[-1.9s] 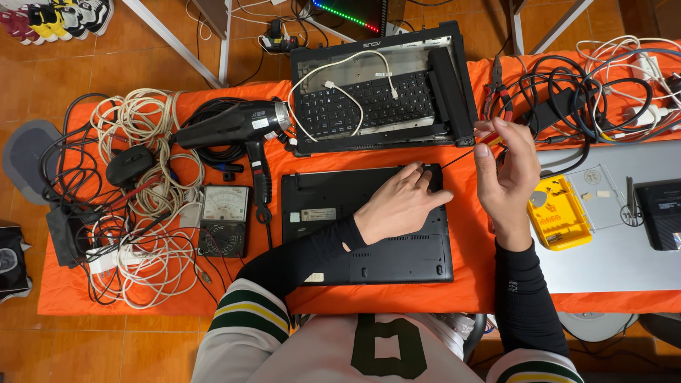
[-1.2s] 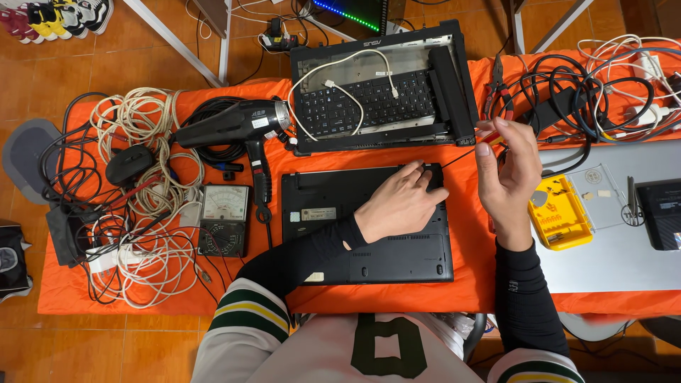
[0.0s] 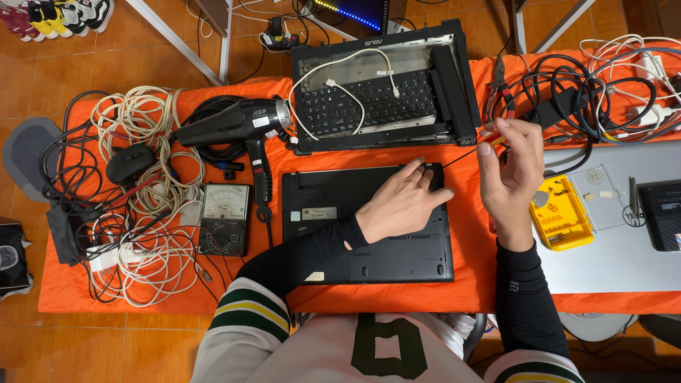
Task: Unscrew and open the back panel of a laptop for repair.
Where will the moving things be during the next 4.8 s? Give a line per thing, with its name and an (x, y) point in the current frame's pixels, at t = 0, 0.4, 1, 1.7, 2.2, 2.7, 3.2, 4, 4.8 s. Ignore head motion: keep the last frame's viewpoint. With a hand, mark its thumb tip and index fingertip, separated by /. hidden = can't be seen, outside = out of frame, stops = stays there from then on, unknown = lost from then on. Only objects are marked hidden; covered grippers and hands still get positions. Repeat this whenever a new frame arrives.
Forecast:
left hand: (425, 203)/(438, 192) (424, 203)/(436, 192) (425, 204)/(435, 195) (422, 161)/(411, 130) (429, 177)/(416, 135) (436, 197)/(413, 148) (438, 196)/(415, 151) (419, 188)/(419, 156) (403, 178)/(419, 175)

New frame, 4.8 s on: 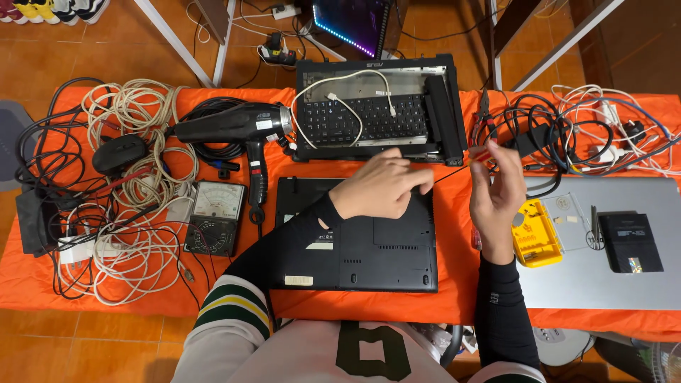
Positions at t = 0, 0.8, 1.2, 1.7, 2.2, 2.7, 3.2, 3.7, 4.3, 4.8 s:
left hand: (404, 190)/(419, 188) (406, 204)/(412, 192) (408, 199)/(416, 189) (408, 198)/(420, 191) (407, 201)/(420, 192) (407, 202)/(420, 193) (405, 202)/(421, 192) (486, 314)/(488, 304) (496, 271)/(488, 258) (412, 231)/(406, 222)
right hand: (474, 164)/(487, 142) (473, 159)/(490, 139) (477, 157)/(494, 135) (475, 157)/(496, 134) (476, 157)/(495, 136) (472, 159)/(491, 138) (474, 157)/(495, 135) (478, 152)/(495, 135) stops

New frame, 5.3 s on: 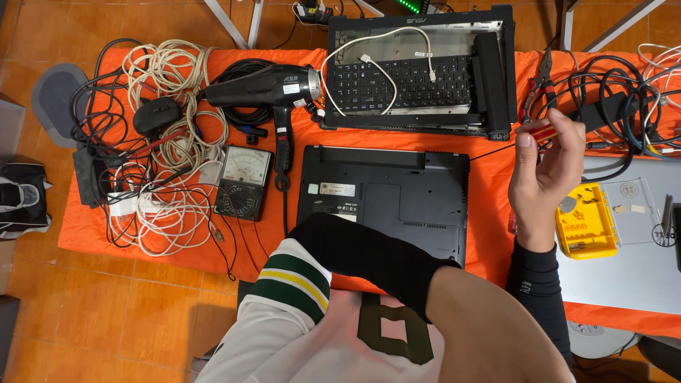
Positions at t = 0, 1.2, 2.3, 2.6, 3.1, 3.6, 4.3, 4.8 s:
left hand: (548, 312)/(521, 285) (439, 220)/(439, 188) (441, 211)/(439, 188) stops
right hand: (521, 137)/(545, 118) (516, 144)/(546, 123) (523, 147)/(557, 121) (524, 147)/(559, 117) (528, 146)/(561, 116) (519, 147)/(546, 123) (525, 145)/(554, 117) (515, 147)/(548, 122)

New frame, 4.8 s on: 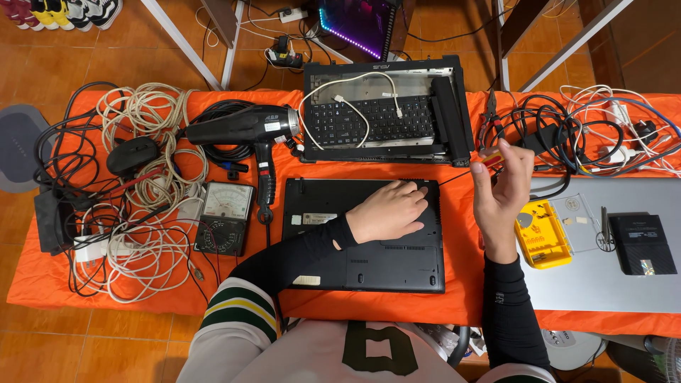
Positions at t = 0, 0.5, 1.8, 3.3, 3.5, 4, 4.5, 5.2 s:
left hand: (419, 226)/(416, 205) (419, 225)/(416, 205) (418, 225)/(417, 204) (418, 226)/(417, 205) (418, 226)/(417, 205) (412, 216)/(426, 205) (416, 215)/(430, 206) (419, 214)/(433, 208)

